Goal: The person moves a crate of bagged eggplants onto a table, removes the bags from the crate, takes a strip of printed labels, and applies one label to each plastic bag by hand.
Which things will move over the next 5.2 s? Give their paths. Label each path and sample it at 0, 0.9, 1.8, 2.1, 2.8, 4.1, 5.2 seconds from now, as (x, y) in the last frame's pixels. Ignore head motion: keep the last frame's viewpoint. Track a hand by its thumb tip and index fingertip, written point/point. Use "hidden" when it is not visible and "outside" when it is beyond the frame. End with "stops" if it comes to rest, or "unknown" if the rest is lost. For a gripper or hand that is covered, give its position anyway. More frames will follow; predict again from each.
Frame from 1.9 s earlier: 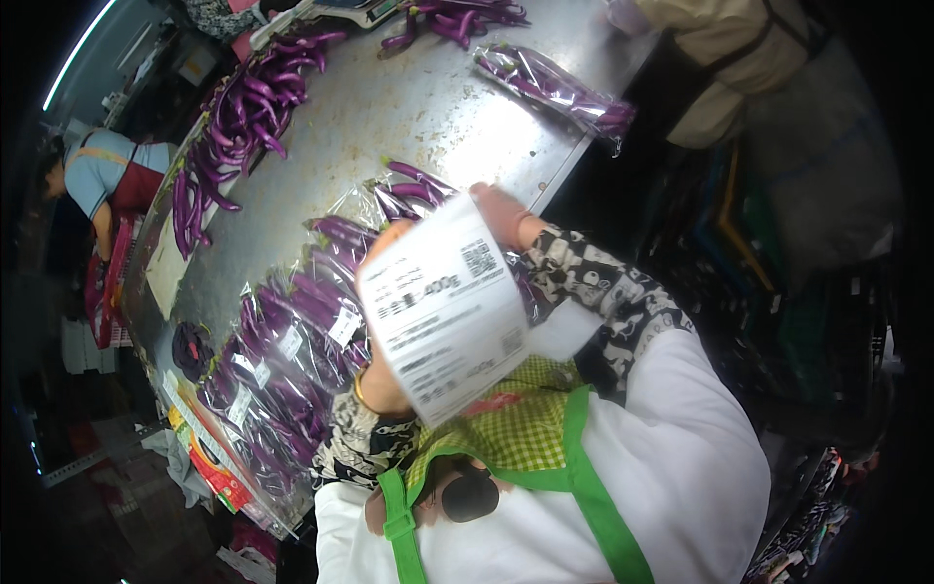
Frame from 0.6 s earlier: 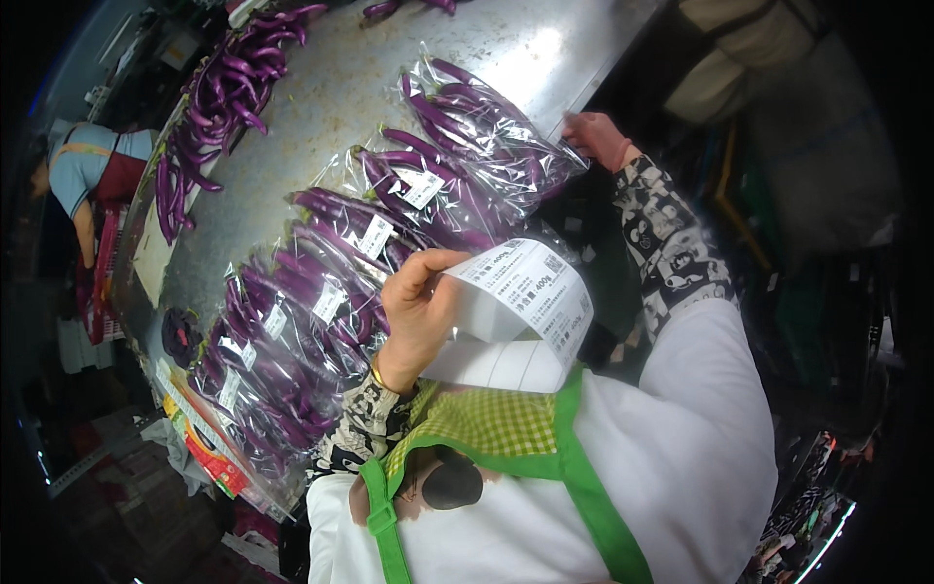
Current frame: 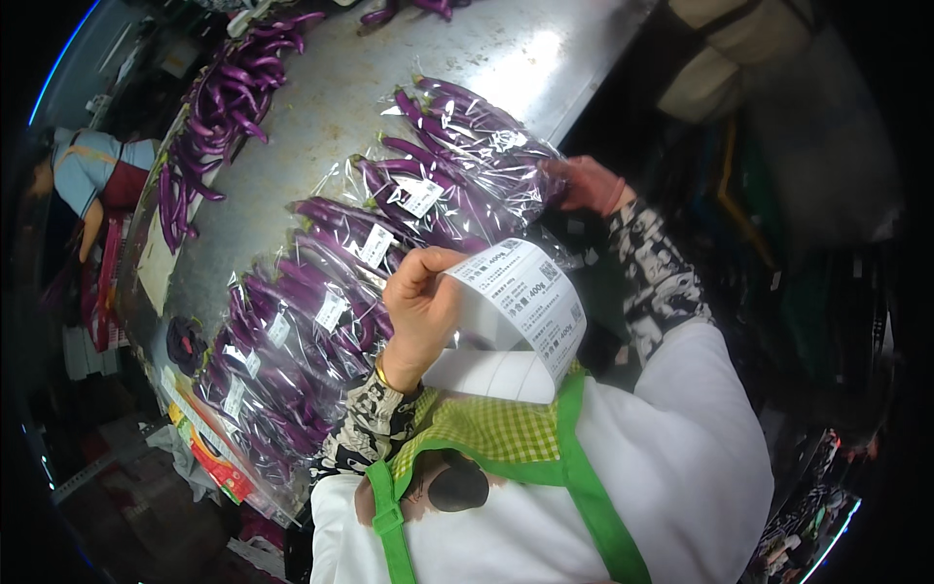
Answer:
strip of printed labels: (518, 304) (505, 274) (490, 304) (449, 284) (385, 243) (312, 335) (377, 91)
single white label: hidden (472, 209) (522, 88) (488, 106) hidden (427, 174) hidden
left hand: (462, 267)/(463, 263) (441, 219)/(462, 188) (469, 257)/(461, 252) (404, 233)/(398, 245) (311, 213)/(313, 208) (236, 318)/(247, 309) (258, 453)/(255, 456)
right hand: (545, 160)/(550, 177) (543, 193)/(508, 146) (530, 66)/(525, 70) (486, 94)/(488, 96) (429, 257)/(406, 222) (391, 372)/(370, 341) (447, 82)/(448, 37)

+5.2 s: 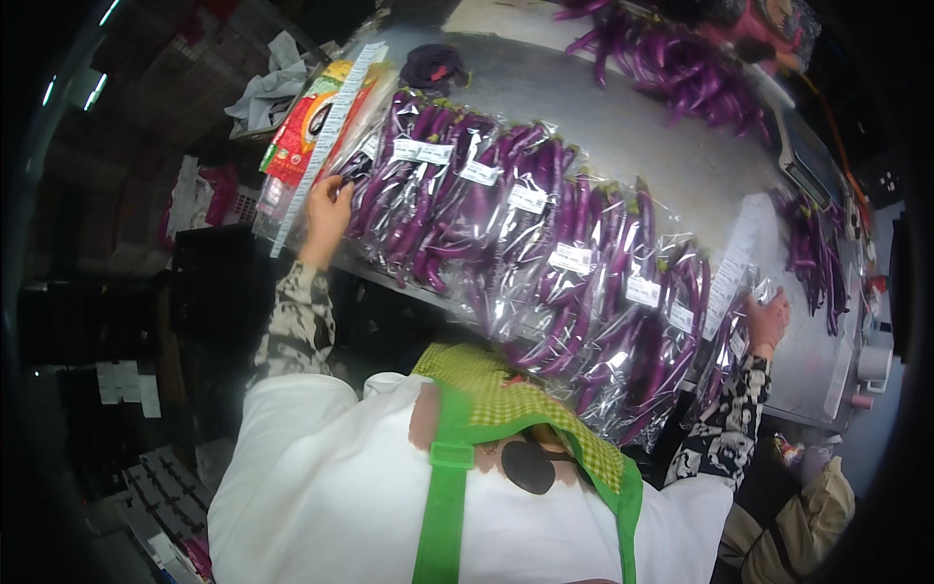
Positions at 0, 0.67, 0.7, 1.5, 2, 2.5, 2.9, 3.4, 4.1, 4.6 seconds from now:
bunch of bagged eggplants: (430, 197) (414, 194) (413, 191) (366, 167) (404, 189) (407, 162) (239, 195) (232, 278) (270, 273) (250, 276)
left hand: (349, 185)/(340, 179) (404, 162)/(378, 158) (403, 163)/(379, 156) (323, 108)/(336, 114) (382, 152)/(392, 155) (349, 136)/(370, 130) (200, 217)/(218, 206) (214, 290)/(218, 283) (234, 290)/(227, 286) (255, 285)/(250, 274)
right hand: (751, 295)/(784, 286) (465, 243)/(491, 212) (469, 245)/(493, 215) (436, 191)/(483, 180) (421, 186)/(471, 156) (403, 148)/(443, 128) (233, 184)/(247, 136) (225, 256)/(229, 231) (249, 293)/(251, 281) (379, 222)/(408, 192)

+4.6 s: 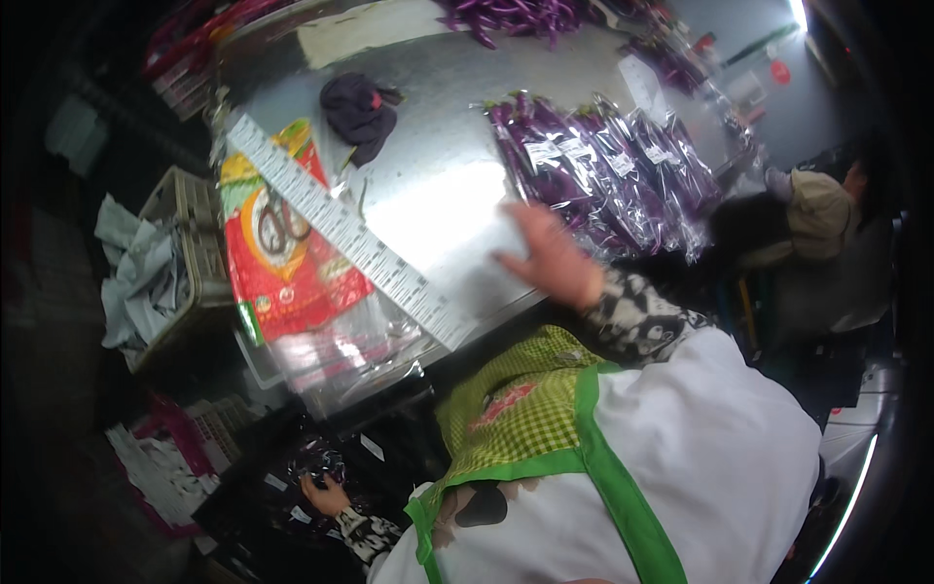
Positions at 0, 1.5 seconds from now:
bunch of bagged eggplants: (555, 168) (576, 172)
left hand: (323, 476)/(306, 472) (523, 181)/(525, 181)
right hand: (497, 255)/(504, 207) (573, 193)/(587, 180)

